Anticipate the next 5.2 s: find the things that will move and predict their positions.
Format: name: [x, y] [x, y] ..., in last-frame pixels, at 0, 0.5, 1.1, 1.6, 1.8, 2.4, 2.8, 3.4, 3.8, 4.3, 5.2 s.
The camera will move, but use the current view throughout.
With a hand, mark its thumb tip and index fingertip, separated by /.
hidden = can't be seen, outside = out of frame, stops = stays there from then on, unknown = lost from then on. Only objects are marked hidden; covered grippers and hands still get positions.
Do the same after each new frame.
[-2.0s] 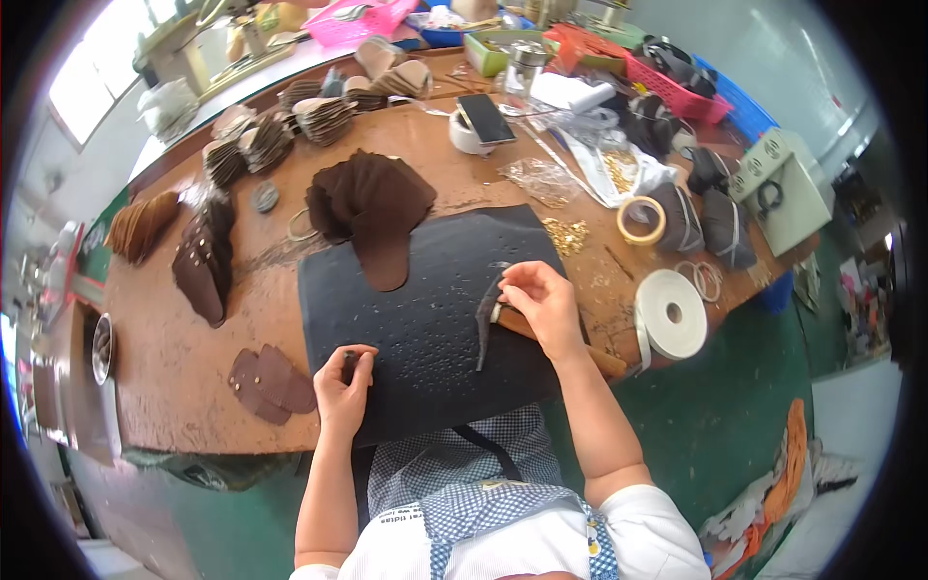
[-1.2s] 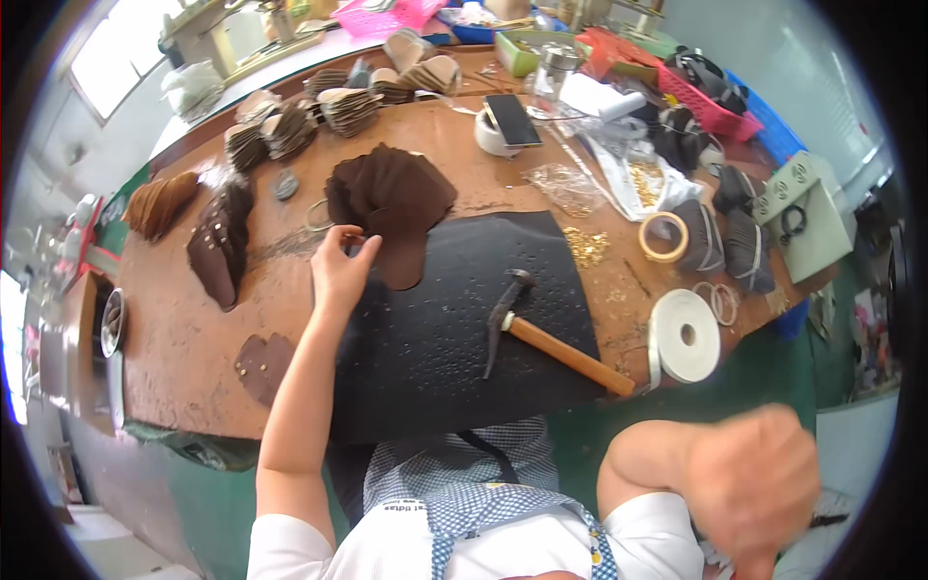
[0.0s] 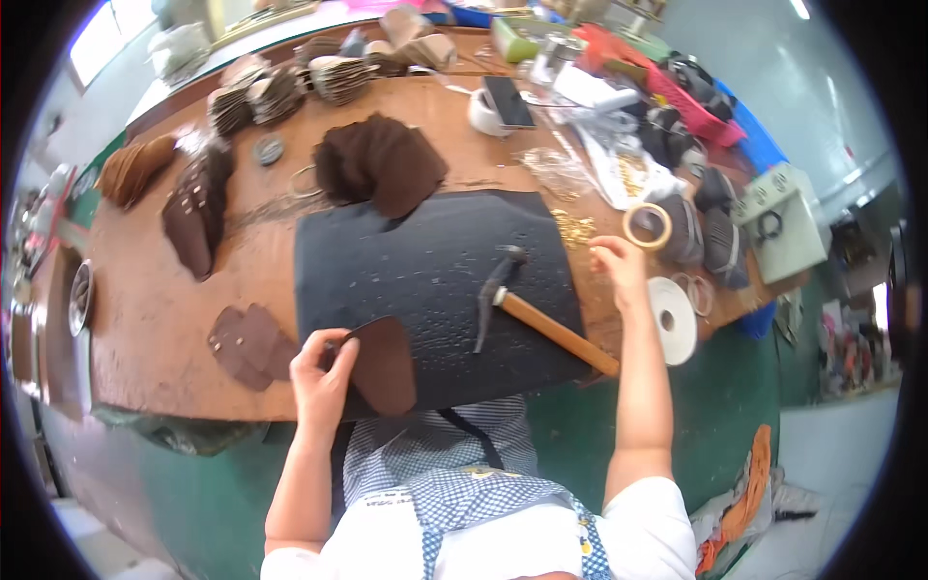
small metal rivet punch: [328, 355] [351, 359] [373, 366] [384, 362] [384, 357] [368, 360] stops
brown leather piece: [381, 364] [405, 372] [410, 384] [414, 386] [418, 387] [430, 384] stops
left hand: [354, 342]/[351, 337] [374, 344]/[378, 338] [387, 354]/[387, 344] [403, 353]/[404, 340] [405, 352]/[405, 341] [401, 356]/[400, 351] stops
right hand: [593, 247]/[589, 244] [414, 344]/[407, 333] [401, 350]/[404, 338] [417, 349]/[421, 342] [421, 348]/[425, 347] [413, 355]/[411, 328] [413, 364]/[406, 331] [407, 367]/[404, 327] [410, 359]/[408, 320] stops

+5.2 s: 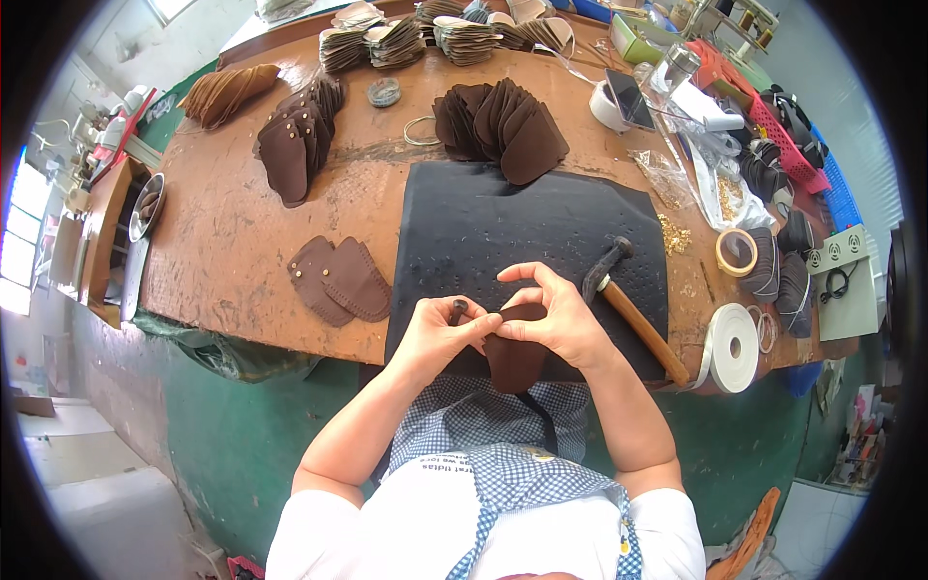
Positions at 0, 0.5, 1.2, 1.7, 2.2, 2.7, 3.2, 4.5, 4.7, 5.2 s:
small metal rivet punch: [457, 312] [455, 310] [453, 304] [450, 302] [448, 305] [446, 307] [444, 314] [445, 317] [442, 295] [447, 284]
brown leather piece: [515, 351] [517, 350] [520, 346] [516, 347] [509, 351] [509, 344] [508, 350] [505, 356] [504, 335] [512, 319]
left hand: [494, 317]/[488, 322] [494, 314]/[489, 322] [490, 304]/[486, 307] [484, 301]/[483, 303] [482, 306]/[483, 307] [481, 306]/[481, 308] [484, 321]/[479, 315] [482, 330]/[474, 326] [478, 304]/[471, 303] [486, 293]/[481, 291]
right hand: [499, 332]/[502, 280] [501, 327]/[504, 275] [511, 307]/[512, 301] [504, 314]/[500, 305] [510, 324]/[497, 312] [508, 301]/[509, 274] [495, 321]/[495, 311] [494, 327]/[495, 299] [553, 267]/[551, 266] [670, 192]/[671, 191]

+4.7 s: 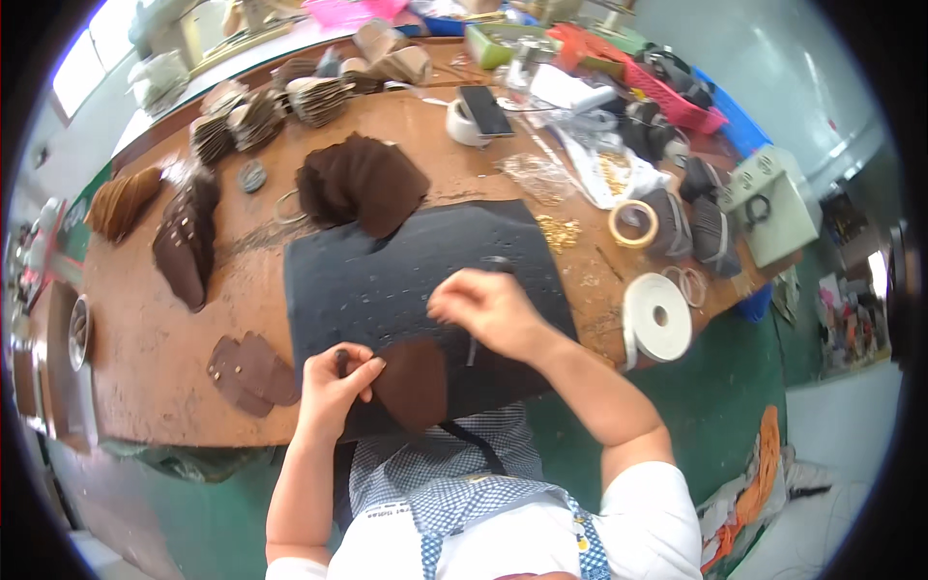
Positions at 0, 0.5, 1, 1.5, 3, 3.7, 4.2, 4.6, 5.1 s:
wooden-handled hammer: [497, 265] [497, 265] [497, 265] [497, 265] [497, 265] [497, 265] [497, 265] [509, 314] [523, 315]
small metal rivet punch: [342, 362] [345, 350] hidden hidden hidden [365, 448] [299, 354] [284, 374] [314, 313]
brown leather piece: [412, 383] [411, 367] [372, 344] [372, 358] [362, 344] [405, 409] [376, 349] stops
left hand: [378, 362]/[372, 362] [382, 349]/[378, 348] [374, 399]/[381, 383] [372, 429]/[382, 399] [389, 429]/[395, 399] [385, 426]/[378, 419] [317, 352]/[318, 341] [300, 378]/[305, 370] [333, 318]/[326, 312]
right hand: [436, 307]/[435, 306] [555, 186]/[556, 185] [551, 183]/[554, 181] [489, 231]/[482, 221] [401, 386]/[399, 374] [441, 420]/[422, 383] [389, 321]/[390, 302] [495, 308]/[496, 290] [526, 318]/[525, 306]

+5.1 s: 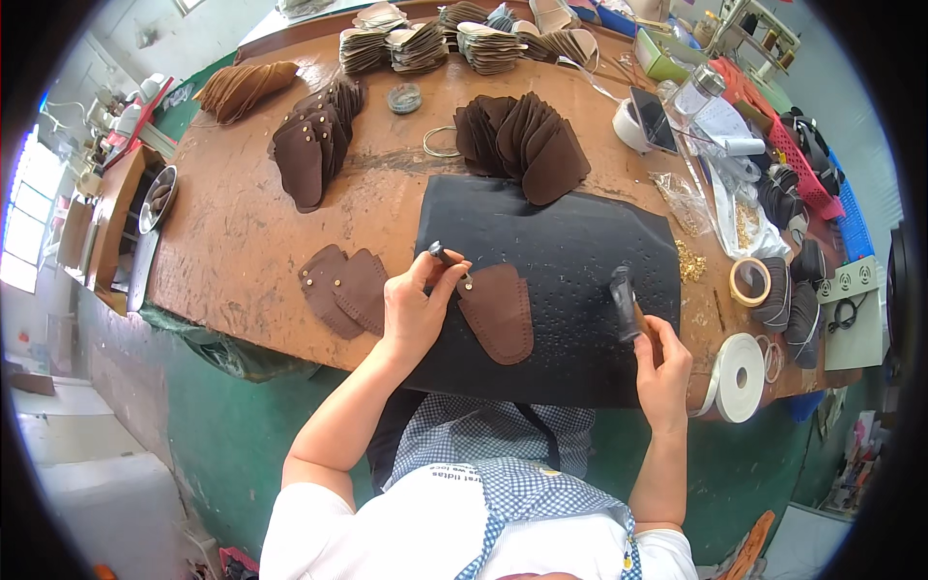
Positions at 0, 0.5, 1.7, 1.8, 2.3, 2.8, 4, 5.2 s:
wooden-handled hammer: [639, 328] [616, 340] [651, 268] [586, 281] [638, 312] [642, 320] stops
small metal rivet punch: [441, 255] [449, 264] [470, 270] [479, 270] [419, 261] [478, 268] hidden [470, 199]
brown leather piece: [497, 310] [497, 310] [497, 310] [497, 310] [497, 310] [501, 316] [336, 291] [321, 283]
left hand: [460, 266]/[454, 258] [463, 275]/[454, 269] [475, 278]/[461, 280] [483, 280]/[470, 280] [427, 263]/[433, 261] [489, 290]/[470, 270] [316, 280]/[294, 273] [479, 195]/[473, 186]
right hand: [640, 331]/[642, 320] [605, 345]/[604, 323] [615, 284]/[617, 244] [562, 299]/[563, 271] [637, 323]/[648, 301] [606, 318]/[603, 305] [602, 229]/[601, 221] [496, 273]/[500, 229]

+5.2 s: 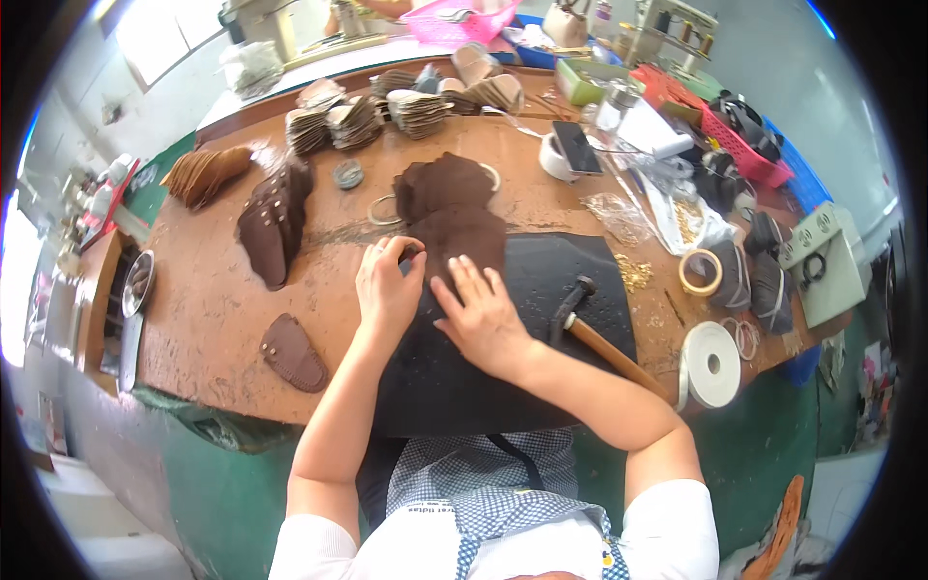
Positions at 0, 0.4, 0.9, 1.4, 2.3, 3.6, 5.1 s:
small metal rivet punch: [407, 260] [428, 236] hidden hidden [417, 383] stops
brown leather piece: [476, 254] [460, 270] [462, 277] [455, 274] [467, 409] [471, 412] [474, 431]
left hand: [415, 254]/[409, 247] [451, 254]/[428, 235] [446, 254]/[427, 230] [443, 253]/[417, 234] [441, 383]/[442, 384] [446, 384]/[446, 381] [447, 393]/[452, 389]
right hand: [444, 322]/[438, 282] [638, 283]/[639, 277] [635, 281]/[640, 281] [648, 280]/[651, 281] [473, 387]/[469, 381] [460, 390]/[462, 377] [468, 398]/[456, 394]

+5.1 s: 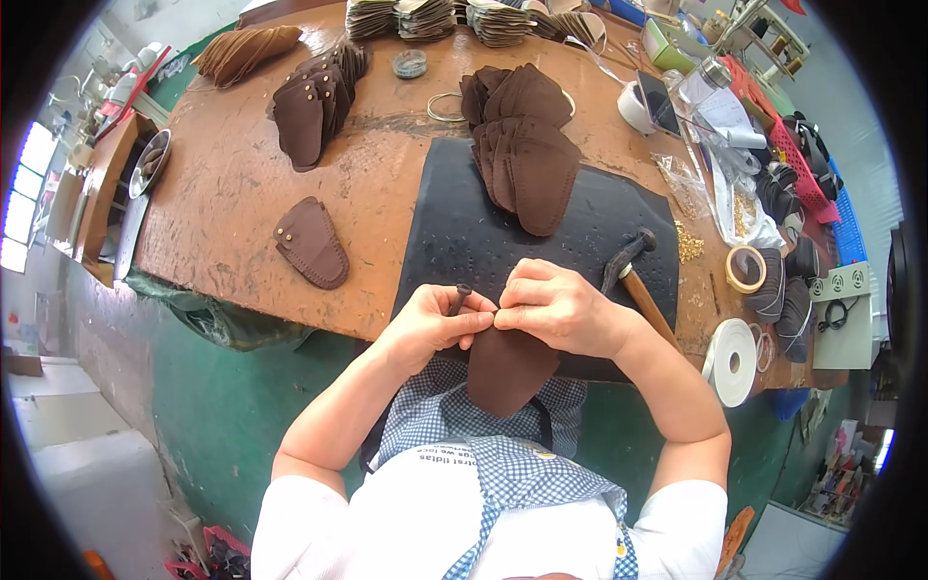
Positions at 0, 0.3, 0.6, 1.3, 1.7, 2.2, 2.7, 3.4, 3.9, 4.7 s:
small metal rivet punch: [458, 300] [454, 295] [455, 296] [466, 378] [460, 417] [447, 317] [443, 307] hidden hidden hidden
brown leather piece: [509, 365] [509, 340] [513, 337] [515, 356] [522, 347] [526, 355] [521, 345] [505, 248] [483, 290] [495, 283]
left hand: [488, 317]/[492, 314] [488, 306]/[490, 303] [490, 303]/[492, 300] [489, 344]/[498, 337] [492, 376]/[496, 367] [497, 328]/[492, 320] [494, 320]/[488, 316] [471, 299]/[490, 296] [448, 362]/[480, 337] [459, 367]/[490, 337]
right hand: [513, 328]/[502, 321] [515, 316]/[503, 307] [525, 299]/[526, 278] [518, 348]/[524, 347] [519, 380]/[520, 380] [512, 328]/[513, 311] [508, 321]/[511, 301] [684, 210]/[686, 209] [686, 212]/[687, 213] [507, 331]/[508, 327]

